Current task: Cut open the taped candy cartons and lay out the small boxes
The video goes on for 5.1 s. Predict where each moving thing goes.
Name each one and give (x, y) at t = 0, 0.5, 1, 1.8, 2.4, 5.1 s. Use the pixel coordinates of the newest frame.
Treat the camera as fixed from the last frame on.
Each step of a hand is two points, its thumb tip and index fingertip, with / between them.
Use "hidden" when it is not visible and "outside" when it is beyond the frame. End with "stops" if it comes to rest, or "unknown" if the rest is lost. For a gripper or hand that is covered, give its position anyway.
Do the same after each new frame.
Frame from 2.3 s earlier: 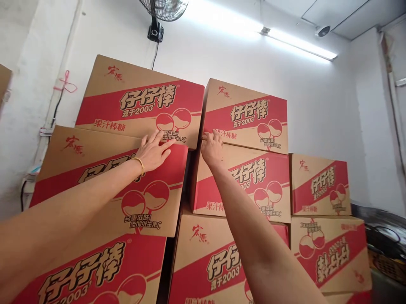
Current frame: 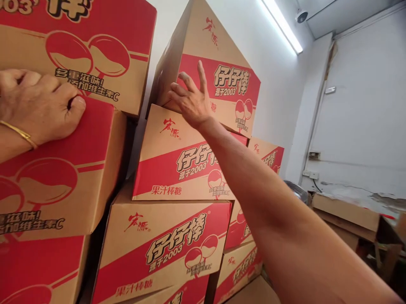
red and brown candy carton: (209, 74) (215, 75) (215, 75) (231, 78) (222, 78) (211, 67)
right hand: (177, 96)/(167, 99) (273, 150)/(268, 149) (254, 162)/(250, 160) (264, 143)/(258, 139) (257, 145)/(262, 137) unknown

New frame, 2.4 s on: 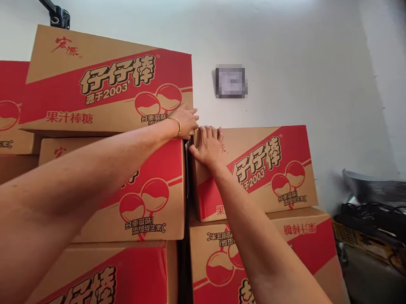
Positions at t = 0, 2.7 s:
left hand: (191, 136)/(193, 130) (1, 120)/outside

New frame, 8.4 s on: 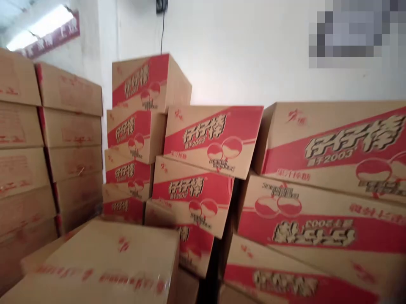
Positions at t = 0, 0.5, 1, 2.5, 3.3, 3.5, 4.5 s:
pale green utility knife: hidden outside hidden (177, 288) (179, 295) (183, 295) (177, 292)

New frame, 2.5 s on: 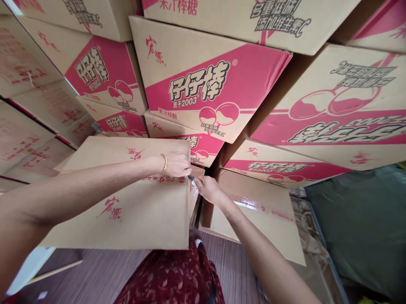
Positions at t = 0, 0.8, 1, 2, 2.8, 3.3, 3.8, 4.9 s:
pale green utility knife: (195, 182) (198, 185) (201, 185) (196, 184) (193, 190) outside (38, 189) (41, 177)
left hand: (191, 171)/(182, 174) (181, 185)/(179, 188) (182, 190)/(187, 182) (184, 180)/(182, 182) (171, 193)/(177, 196) outside/(23, 195) (32, 193)/(43, 195) (36, 178)/(48, 180)
right hand: (196, 181)/(200, 189) (200, 185)/(203, 193) (202, 187)/(203, 194) (199, 183)/(198, 188) (193, 188)/(190, 186) (33, 179)/(41, 174) (57, 168)/(59, 169) (52, 168)/(57, 168)

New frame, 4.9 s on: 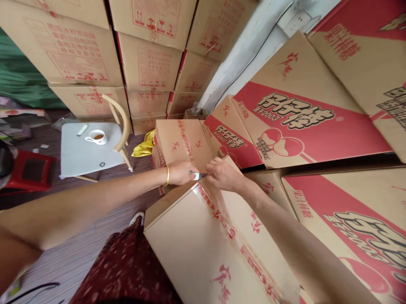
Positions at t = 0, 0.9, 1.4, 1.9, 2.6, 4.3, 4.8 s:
pale green utility knife: (197, 176) (168, 166) (240, 208) (220, 196) (211, 194) outside outside
left hand: (196, 176)/(196, 181) (173, 166)/(164, 176) (201, 199)/(198, 191) (197, 201)/(189, 199) (197, 189)/(191, 195) unknown
right hand: (209, 175)/(210, 177) (225, 168)/(220, 168) (234, 205)/(223, 208) (225, 206)/(223, 203) (223, 207)/(216, 202) outside outside

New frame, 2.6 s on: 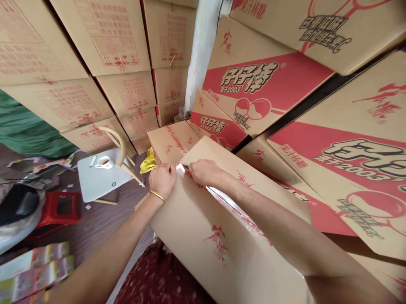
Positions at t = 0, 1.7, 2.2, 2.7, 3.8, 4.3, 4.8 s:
pale green utility knife: (188, 168) outside outside hidden outside stops
right hand: (195, 172)/(193, 173) outside outside (220, 210)/(220, 199) (193, 180)/(195, 180) (233, 199)/(233, 176) (243, 209)/(237, 188)

